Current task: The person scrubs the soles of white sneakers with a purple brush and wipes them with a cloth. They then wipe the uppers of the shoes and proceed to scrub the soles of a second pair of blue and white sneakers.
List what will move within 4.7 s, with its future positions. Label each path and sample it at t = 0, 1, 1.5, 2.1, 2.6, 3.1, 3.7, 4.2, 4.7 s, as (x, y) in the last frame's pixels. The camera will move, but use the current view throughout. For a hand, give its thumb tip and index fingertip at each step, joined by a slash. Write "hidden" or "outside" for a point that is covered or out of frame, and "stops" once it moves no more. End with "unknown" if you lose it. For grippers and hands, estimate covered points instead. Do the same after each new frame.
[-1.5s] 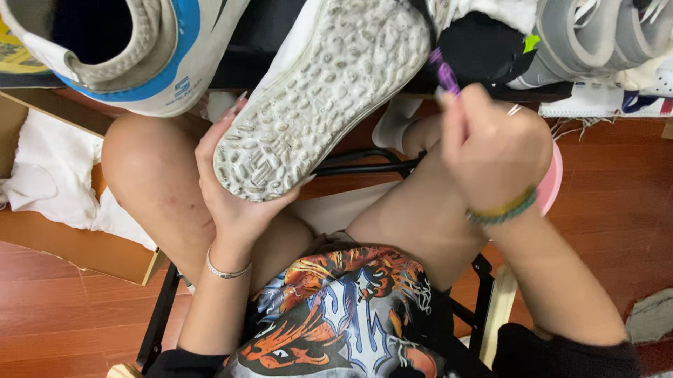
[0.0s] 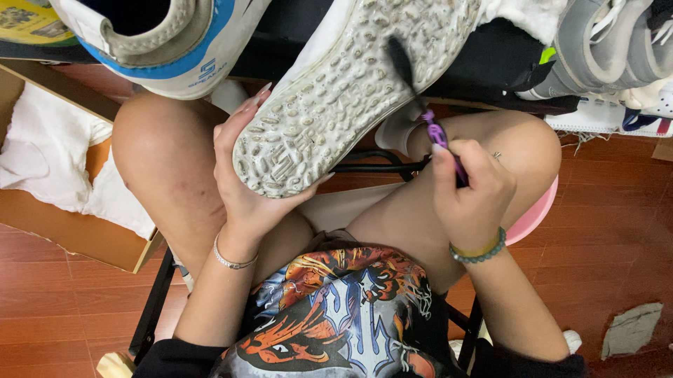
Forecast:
white sneaker with studded sole: (345, 86) (347, 83) (342, 81) (344, 80) (345, 71) (347, 72) (349, 70) (345, 57) (342, 64)
purple and black brush: (431, 123) (416, 132) (438, 111) (422, 107) (383, 130) (415, 95) (483, 41) (480, 47) (456, 16)
left hand: (328, 170)/(253, 108) (326, 169)/(250, 104) (323, 168)/(248, 106) (320, 171)/(246, 108) (316, 169)/(242, 105) (316, 172)/(245, 106) (314, 170)/(245, 100) (314, 169)/(239, 104) (313, 169)/(241, 110)
right hand: (436, 149)/(440, 160) (428, 155)/(439, 173) (425, 160)/(439, 182) (413, 154)/(427, 176) (425, 137)/(443, 156) (457, 96)/(474, 125) (470, 87)/(476, 116) (475, 86)/(477, 120) (482, 45)/(489, 87)

